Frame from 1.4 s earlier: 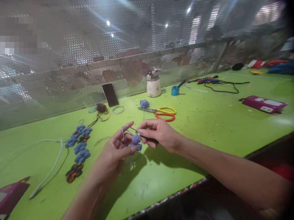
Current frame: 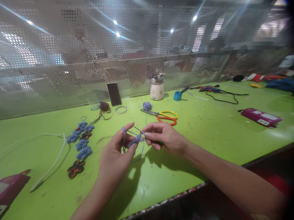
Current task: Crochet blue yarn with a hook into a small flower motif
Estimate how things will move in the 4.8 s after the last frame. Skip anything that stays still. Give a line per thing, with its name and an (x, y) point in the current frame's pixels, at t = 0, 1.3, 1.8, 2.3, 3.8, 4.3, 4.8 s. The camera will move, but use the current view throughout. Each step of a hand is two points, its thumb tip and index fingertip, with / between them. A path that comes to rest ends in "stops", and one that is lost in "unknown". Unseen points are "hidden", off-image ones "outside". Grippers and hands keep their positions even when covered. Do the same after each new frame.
small blue crochet flower motif: (135, 142) (139, 144) (134, 145) (129, 146) (137, 147) (139, 145) (140, 147)
left hand: (139, 142)/(133, 124) (139, 144)/(138, 123) (135, 142)/(129, 118) (130, 143)/(130, 122) (136, 146)/(131, 150) (143, 145)/(130, 120) (143, 149)/(135, 122)
right hand: (144, 135)/(143, 134) (141, 138)/(140, 137) (145, 140)/(141, 135) (148, 142)/(142, 139) (145, 138)/(145, 138) (142, 136)/(140, 138) (140, 139)/(145, 145)

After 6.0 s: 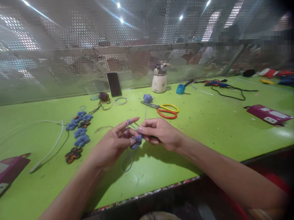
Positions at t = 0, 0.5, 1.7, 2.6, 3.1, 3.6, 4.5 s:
small blue crochet flower motif: (137, 142) (141, 147) (140, 139) (139, 138) (139, 139) (141, 139) (138, 141)
left hand: (140, 140)/(139, 119) (144, 146)/(145, 130) (141, 140)/(140, 123) (142, 140)/(141, 123) (142, 139)/(140, 122) (144, 143)/(141, 121) (141, 130)/(146, 126)
right hand: (136, 128)/(141, 135) (135, 133)/(141, 140) (138, 124)/(143, 129) (135, 125)/(143, 130) (137, 123)/(144, 128) (137, 123)/(143, 128) (136, 125)/(140, 132)

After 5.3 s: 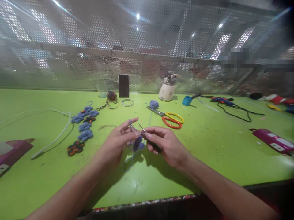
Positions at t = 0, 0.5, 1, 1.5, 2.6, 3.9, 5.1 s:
small blue crochet flower motif: (138, 144) (133, 147) (133, 139) (134, 144) (134, 143) (136, 146) (135, 149)
left hand: (144, 132)/(138, 119) (143, 140)/(130, 113) (139, 135)/(127, 107) (143, 135)/(129, 112) (144, 138)/(142, 115) (145, 138)/(143, 115) (144, 139)/(148, 119)
right hand: (144, 134)/(141, 134) (141, 141)/(137, 137) (140, 137)/(140, 135) (143, 137)/(141, 134) (141, 138)/(143, 141) (142, 136)/(145, 138) (143, 136)/(146, 138)

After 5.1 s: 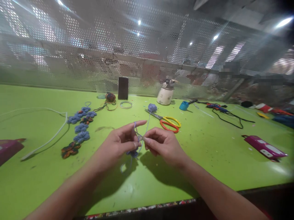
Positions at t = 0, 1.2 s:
left hand: (143, 142)/(147, 123) (148, 144)/(135, 113)

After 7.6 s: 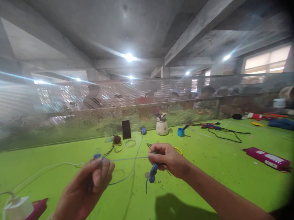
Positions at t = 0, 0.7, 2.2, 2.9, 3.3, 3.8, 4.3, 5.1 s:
crochet hook with dark green handle: (157, 157) (149, 162) (150, 169) (147, 171) (148, 174) (145, 167) (145, 167) (145, 175)
small blue crochet flower motif: (153, 173) (144, 180) (141, 183) (139, 187) (134, 182) (138, 184) (137, 183) (138, 188)
left hand: (105, 158)/(100, 184) (127, 157)/(133, 156) (144, 178)/(134, 153) (144, 177)/(131, 155) (143, 178)/(131, 149) (141, 172)/(129, 153) (138, 171)/(130, 153) (144, 178)/(132, 155)
right hand: (148, 158)/(151, 159) (141, 163)/(146, 168) (146, 171)/(143, 169) (146, 175)/(140, 172) (145, 176)/(142, 174) (145, 171)/(142, 167) (146, 171)/(142, 168) (143, 176)/(137, 171)

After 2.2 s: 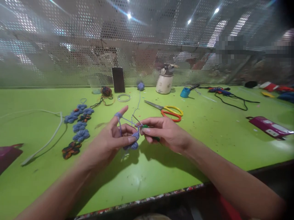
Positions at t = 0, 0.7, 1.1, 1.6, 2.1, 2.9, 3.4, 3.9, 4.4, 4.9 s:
crochet hook with dark green handle: (147, 129) (142, 130) (143, 133) (140, 125) (141, 126) (140, 135) (147, 129) (148, 128) (147, 127) (146, 128)
small blue crochet flower motif: (133, 141) (131, 144) (125, 141) (130, 143) (129, 141) (130, 146) (135, 140) (129, 133) (133, 137) (130, 138)
left hand: (139, 139)/(126, 109) (139, 137)/(123, 110) (136, 136)/(122, 102) (135, 133)/(119, 107) (131, 131)/(120, 107) (138, 138)/(124, 110) (140, 140)/(129, 110) (133, 132)/(126, 110) (136, 136)/(129, 110) (133, 136)/(126, 109)
right hand: (142, 132)/(137, 128) (141, 134)/(134, 130) (139, 134)/(135, 132) (141, 131)/(137, 125) (142, 131)/(136, 127) (136, 136)/(129, 129) (142, 129)/(136, 121) (143, 127)/(137, 120) (143, 128)/(136, 122) (142, 131)/(135, 125)

